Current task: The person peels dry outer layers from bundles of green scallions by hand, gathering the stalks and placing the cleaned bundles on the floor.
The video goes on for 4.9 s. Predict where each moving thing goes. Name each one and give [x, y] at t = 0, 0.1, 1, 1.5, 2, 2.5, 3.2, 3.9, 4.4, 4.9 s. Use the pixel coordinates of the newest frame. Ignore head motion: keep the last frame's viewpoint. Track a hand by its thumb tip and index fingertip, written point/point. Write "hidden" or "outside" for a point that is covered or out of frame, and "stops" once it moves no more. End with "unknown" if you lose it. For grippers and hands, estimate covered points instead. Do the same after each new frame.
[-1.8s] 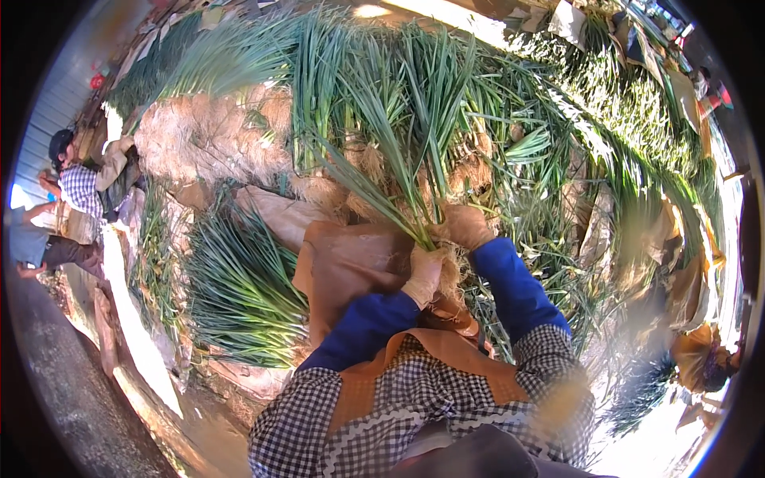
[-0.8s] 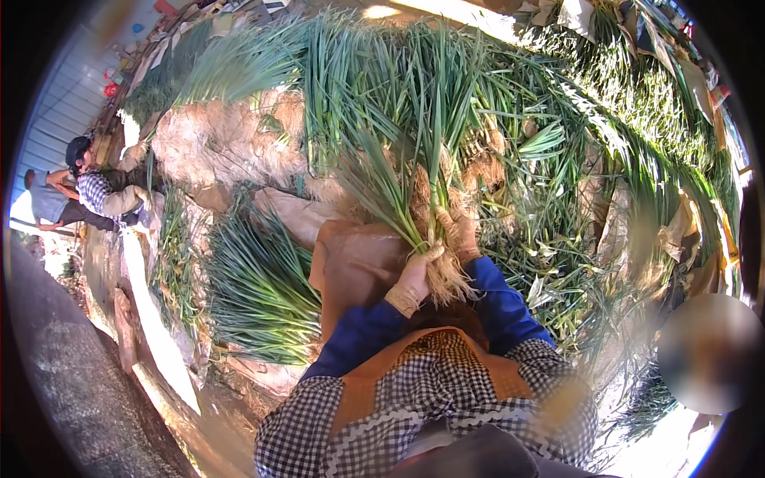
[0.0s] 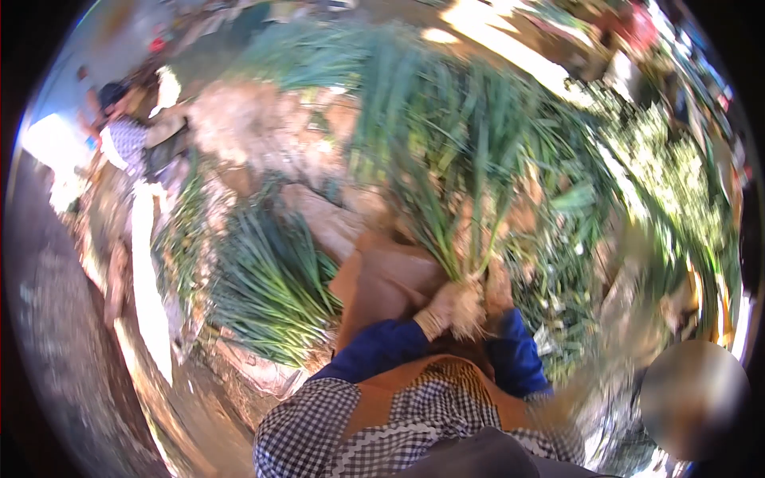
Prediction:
thick bunch of green scallions: [460, 233] [451, 230] [448, 230] [447, 226] [435, 225] [344, 133] [433, 220] [439, 224] [447, 221] [445, 222]
left hand: [465, 280]/[473, 280] [467, 274]/[475, 271] [454, 270]/[460, 266] [454, 261]/[463, 265] [440, 267]/[452, 265] [359, 191]/[375, 163] [479, 266]/[481, 265] [468, 264]/[472, 261] [483, 263]/[488, 262] [480, 260]/[489, 261]
right hand: [490, 259]/[478, 261] [480, 254]/[473, 258] [455, 252]/[458, 255] [491, 278]/[489, 272] [462, 244]/[460, 245] [494, 165]/[494, 162] [505, 191]/[492, 186] [486, 236]/[489, 227] [491, 243]/[491, 241] [550, 315]/[552, 313]

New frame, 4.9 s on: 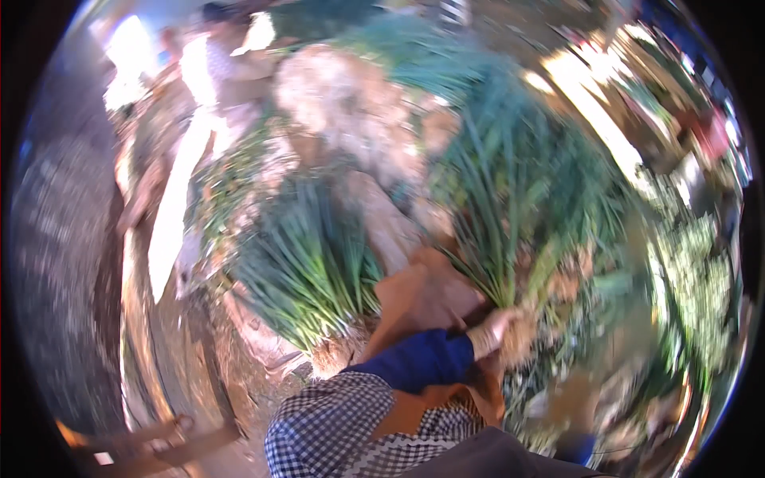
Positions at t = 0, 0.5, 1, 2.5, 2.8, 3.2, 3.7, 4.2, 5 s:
thick bunch of green scallions: [497, 265] [493, 262] [496, 279] [497, 272] [506, 270] [496, 263] [500, 219] [455, 187] [455, 193]
left hand: [518, 311]/[524, 314] [505, 312]/[514, 310] [509, 331]/[509, 323] [505, 316]/[511, 316] [515, 308]/[522, 311] [492, 305]/[496, 312] [496, 241]/[508, 239] [449, 220]/[463, 216] [447, 223]/[469, 229]
right hand: [562, 380]/[563, 379] [538, 287]/[530, 284] [524, 299]/[523, 299] [507, 355]/[502, 351] [549, 344]/[531, 343] [510, 300]/[519, 276] [525, 285]/[524, 286] [570, 332]/[574, 337] [581, 267]/[576, 264]

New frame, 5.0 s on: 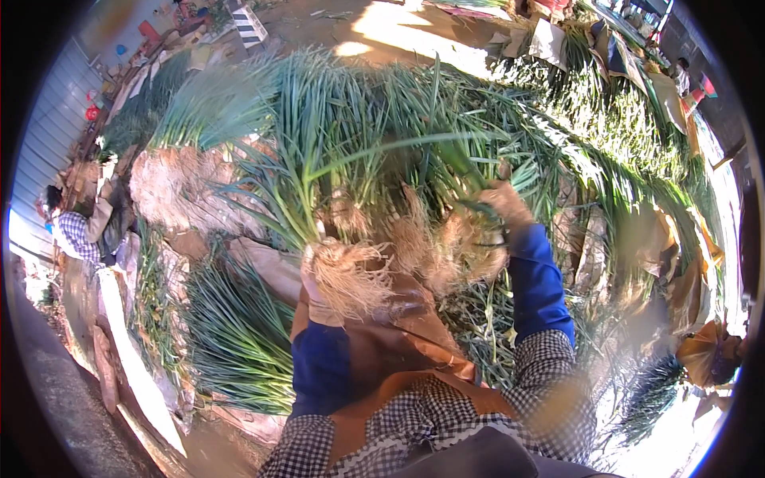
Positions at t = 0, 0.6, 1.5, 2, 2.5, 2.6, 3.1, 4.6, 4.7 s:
thick bunch of green scallions: [305, 213] [374, 248] [399, 247] [398, 253] [400, 265] [416, 260] [386, 261] [396, 259] [392, 259]
left hand: [314, 243]/[336, 236] [406, 275]/[419, 277] [449, 282]/[452, 277] [449, 283]/[458, 281] [447, 294]/[459, 294] [458, 292]/[470, 295] [429, 296]/[441, 289] [428, 289]/[437, 285] [424, 289]/[434, 284]
right hand: [484, 197]/[478, 196] [503, 252]/[492, 252] [446, 249]/[457, 248] [487, 239]/[481, 243] [452, 239]/[458, 237] [462, 245]/[467, 238] [552, 297]/[542, 303] [474, 282]/[466, 278] [446, 280]/[449, 280]

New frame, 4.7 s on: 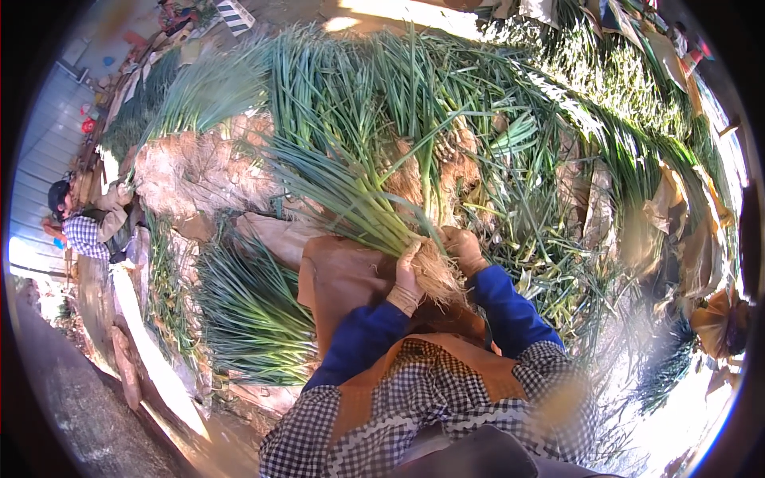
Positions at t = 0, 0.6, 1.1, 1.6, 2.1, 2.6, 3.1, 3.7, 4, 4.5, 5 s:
left hand: [415, 243]/[424, 237] [406, 247]/[416, 244] [395, 248]/[411, 247] [398, 249]/[412, 244] [414, 245]/[427, 243] [416, 245]/[428, 243] [421, 245]/[434, 242] [430, 236]/[441, 233] [416, 238]/[430, 232] [396, 243]/[411, 230] [423, 256]/[433, 250]
right hand: [437, 233]/[441, 234] [430, 189]/[414, 194] [413, 253]/[404, 253] [433, 205]/[416, 208] [434, 214]/[429, 210] [431, 228]/[429, 213] [463, 219]/[463, 202] [516, 256]/[510, 252] [457, 271]/[450, 243] [574, 233]/[571, 232] [439, 221]/[432, 219]

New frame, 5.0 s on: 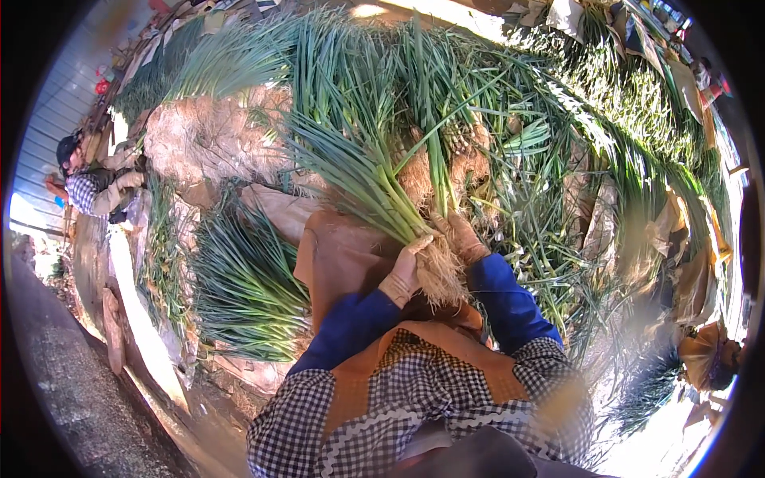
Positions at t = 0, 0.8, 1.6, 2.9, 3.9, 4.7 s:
thick bunch of green scallions: [392, 206] [308, 193] [296, 224] [227, 260] [246, 316] [270, 324]
left hand: [427, 241]/[438, 237] [307, 249]/[329, 228] [286, 265]/[309, 248] [192, 295]/[205, 267] [275, 319]/[281, 314] [301, 322]/[303, 316]
right hand: [447, 209]/[440, 207] [452, 194]/[441, 189] [503, 243]/[489, 232] [269, 241]/[257, 210] [538, 195]/[531, 191] [540, 201]/[539, 199]

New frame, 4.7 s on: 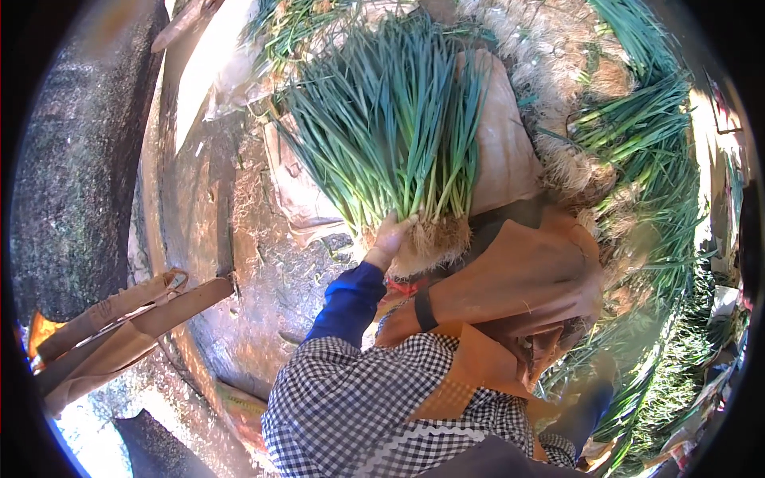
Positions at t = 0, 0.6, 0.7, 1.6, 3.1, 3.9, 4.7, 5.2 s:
thick bunch of green scallions: [380, 173] [368, 166] [383, 157] hidden hidden hidden hidden hidden
small bunch of green scallions: hidden hidden hidden hidden [654, 315] [595, 312] [595, 305] [595, 295]
left hand: [417, 215]/[417, 206] [398, 215]/[400, 191] [415, 217]/[419, 191] [591, 254]/[598, 248] [619, 325]/[611, 334] [564, 341]/[567, 338] [557, 335]/[562, 330] [558, 328]/[563, 325]
right hand: [599, 354]/[599, 351] [593, 355]/[592, 350] [588, 353]/[587, 350] [609, 291]/[612, 282] [569, 363]/[569, 365] [567, 345]/[568, 326] [568, 371]/[563, 372] [591, 310]/[582, 301]

